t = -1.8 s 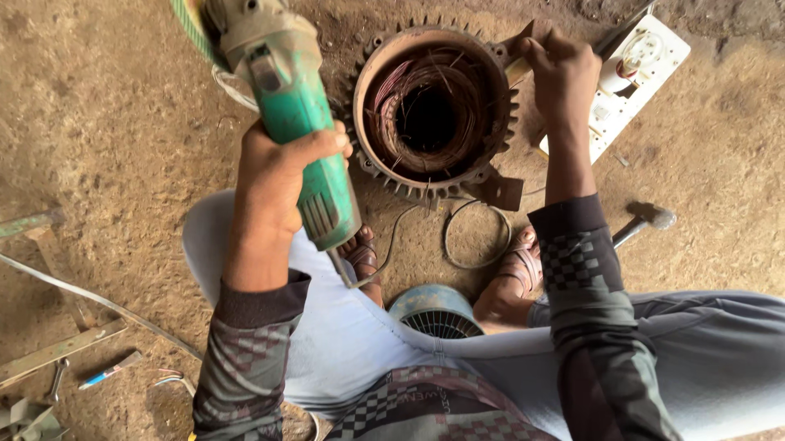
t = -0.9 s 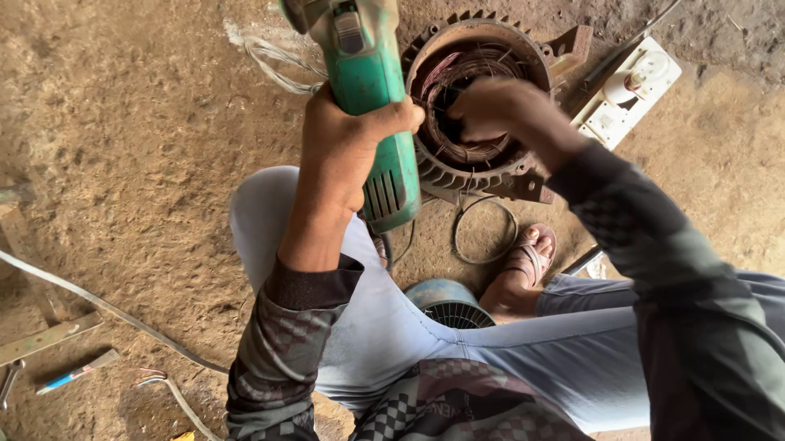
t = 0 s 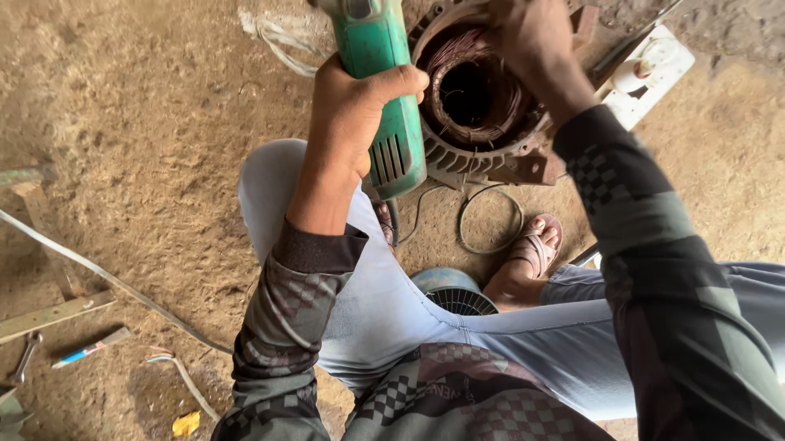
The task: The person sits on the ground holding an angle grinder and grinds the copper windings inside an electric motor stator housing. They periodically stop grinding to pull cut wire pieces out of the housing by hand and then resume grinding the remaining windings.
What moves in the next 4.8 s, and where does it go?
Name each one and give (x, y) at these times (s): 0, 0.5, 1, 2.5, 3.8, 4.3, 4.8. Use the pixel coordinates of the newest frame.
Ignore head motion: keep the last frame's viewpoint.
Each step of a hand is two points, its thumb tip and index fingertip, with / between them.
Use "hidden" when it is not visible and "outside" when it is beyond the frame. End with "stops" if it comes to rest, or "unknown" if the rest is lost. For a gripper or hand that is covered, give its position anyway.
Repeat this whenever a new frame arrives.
green angle grinder: (375, 55) (359, 61) (367, 68) (375, 86) (337, 109) (297, 128) (337, 93)
finned motor stator housing with copper windings: (478, 88) (477, 82) (467, 81) (458, 93) (508, 97) (521, 108) (509, 103)
left hand: (416, 81)/(410, 75) (404, 86)/(397, 76) (408, 92)/(400, 79) (414, 123)/(406, 105) (385, 163)/(373, 129) (344, 185)/(321, 148) (377, 145)/(326, 116)
right hand: (482, 36)/(493, 15) (567, 71)/(563, 81) (550, 122)/(542, 123) (545, 148)/(531, 161) outside (560, 2)/outside outside

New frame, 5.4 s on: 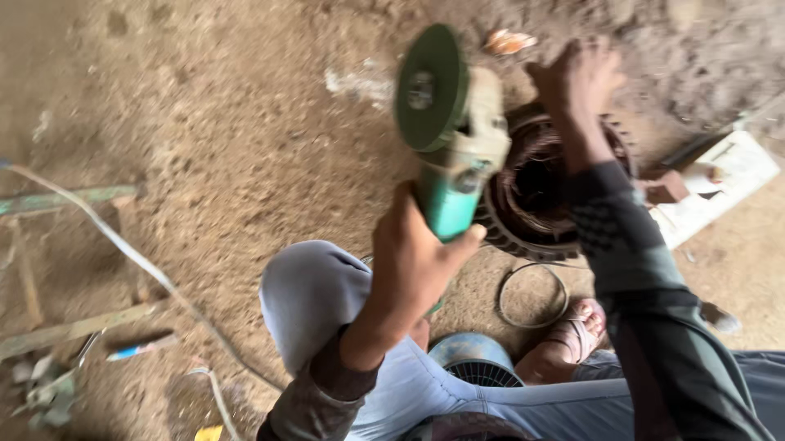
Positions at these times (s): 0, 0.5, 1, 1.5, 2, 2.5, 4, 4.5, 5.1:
green angle grinder: (451, 174) (383, 226) (282, 231) (364, 219) (415, 198) (418, 232) (601, 188) (720, 229) (740, 262)
finned motor stator housing with copper windings: (552, 181) (555, 163) (544, 179) (518, 212) (508, 218) stops
small metal hand tool: hidden hidden (469, 265) (469, 265) (417, 284) (416, 300) hidden (419, 269) hidden
left hand: (479, 227)/(433, 191) (423, 272)/(388, 240) (329, 261)/(300, 225) (407, 278)/(375, 221) (457, 245)/(435, 209) (455, 286)/(439, 247) (627, 246)/(589, 206) (708, 253)/(686, 225) (634, 304)/(650, 256)
right hand: (522, 67)/(568, 45) (561, 23)/(575, 24) (496, 36)/(511, 35) (393, 136)/(401, 120) (417, 300)/(415, 290) (427, 300)/(433, 295) (674, 221)/(605, 201) (699, 251)/(679, 227) (708, 266)/(708, 255)

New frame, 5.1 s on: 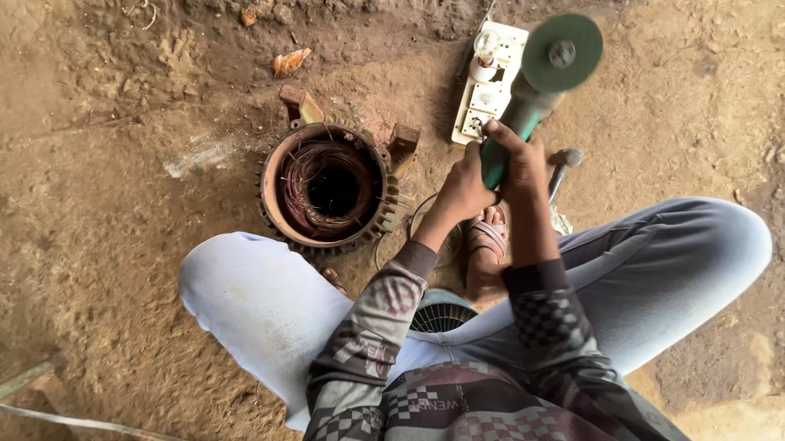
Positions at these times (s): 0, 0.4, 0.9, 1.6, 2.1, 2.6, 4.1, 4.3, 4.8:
green angle grinder: (525, 113) (520, 126) (494, 136) (469, 152) (454, 160) (462, 156) (498, 113) (524, 106) (452, 134)
left hand: (498, 192)/(483, 150) (493, 189)/(490, 156) (491, 174)/(480, 164) (483, 180)/(467, 174) (472, 187)/(450, 186) (477, 190)/(461, 188) (513, 166)/(509, 146) (541, 156)/(531, 123) (474, 184)/(478, 156)
right hand: (495, 130)/(499, 122) (487, 140)/(489, 129) (469, 139)/(475, 138) (482, 157)/(487, 150) (486, 83)/(511, 101) (512, 87)/(516, 97) (557, 112)/(486, 110) (568, 149)/(506, 132) (460, 219)/(447, 191)

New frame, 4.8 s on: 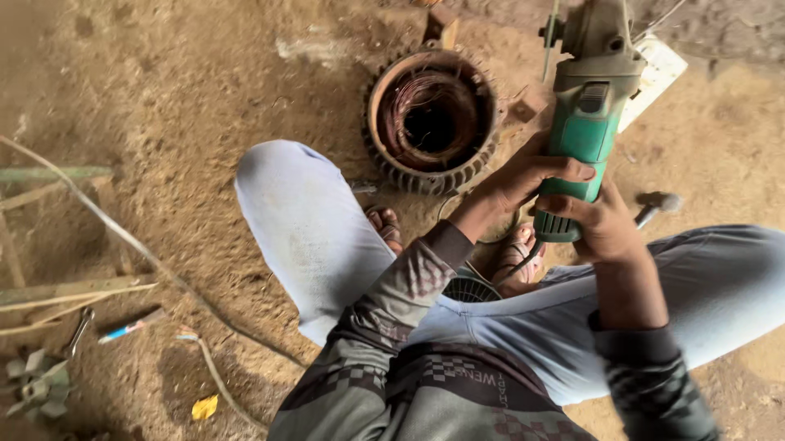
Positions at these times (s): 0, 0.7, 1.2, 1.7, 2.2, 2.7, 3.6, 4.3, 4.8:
green angle grinder: (586, 120) (486, 131) (480, 128) (474, 131) stops
left hand: (583, 176)/(595, 154) (518, 134)/(515, 134) (509, 129)/(505, 129) (505, 130)/(500, 132) stops
right hand: (551, 204)/(548, 174) (498, 188)/(522, 176) (504, 180)/(517, 170) (493, 178)/(517, 171) (485, 175)/(510, 170) (485, 174)/(508, 165) stops

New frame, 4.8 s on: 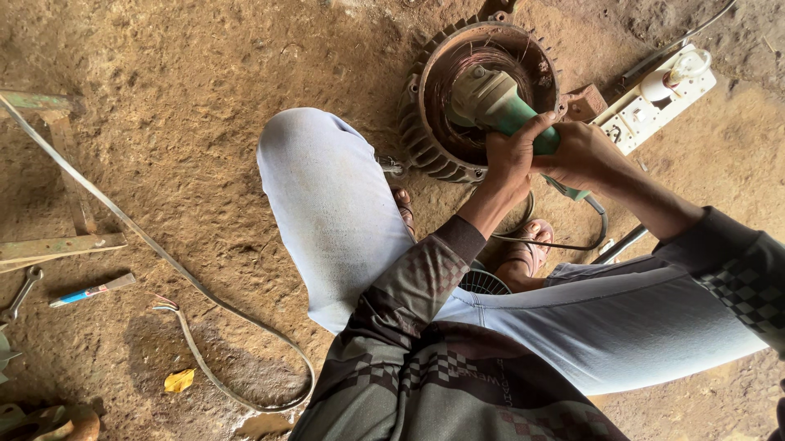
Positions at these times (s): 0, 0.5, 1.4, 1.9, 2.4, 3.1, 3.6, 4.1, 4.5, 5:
green angle grinder: (512, 114) (510, 114) (507, 113) (506, 112) (505, 110) (503, 109) (497, 106) (489, 105) (491, 103) (495, 102)
left hand: (547, 117)/(536, 117) (546, 118)/(534, 116) (543, 117)/(530, 114) (542, 116)/(533, 115) (543, 113)/(535, 113) (537, 110)/(529, 111) (530, 110)/(523, 109) (520, 108)/(517, 108) (522, 107)/(519, 109) (527, 103)/(523, 103)
right hand: (524, 168)/(545, 157) (521, 166)/(545, 155) (519, 164)/(541, 152) (518, 163)/(540, 150) (515, 160)/(537, 149) (514, 156)/(536, 146) (507, 154)/(528, 147) (503, 155)/(525, 145) (506, 156)/(529, 150) (510, 155)/(530, 147)

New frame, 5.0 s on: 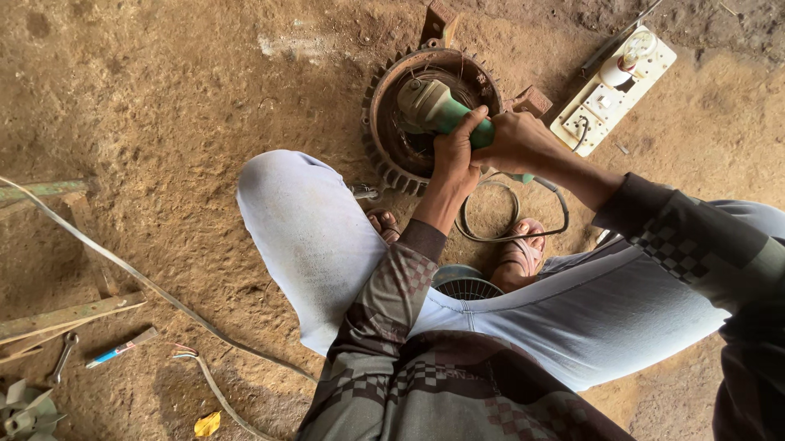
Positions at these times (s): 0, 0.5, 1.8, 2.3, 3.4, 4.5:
green angle grinder: (451, 116) (469, 124) (453, 122) stops
left hand: (481, 112)/(479, 113) (497, 119)/(497, 121) (482, 114)/(479, 117) stops
right hand: (474, 162)/(495, 151) (495, 169)/(519, 156) (480, 164)/(502, 155) (483, 160)/(505, 152) stops

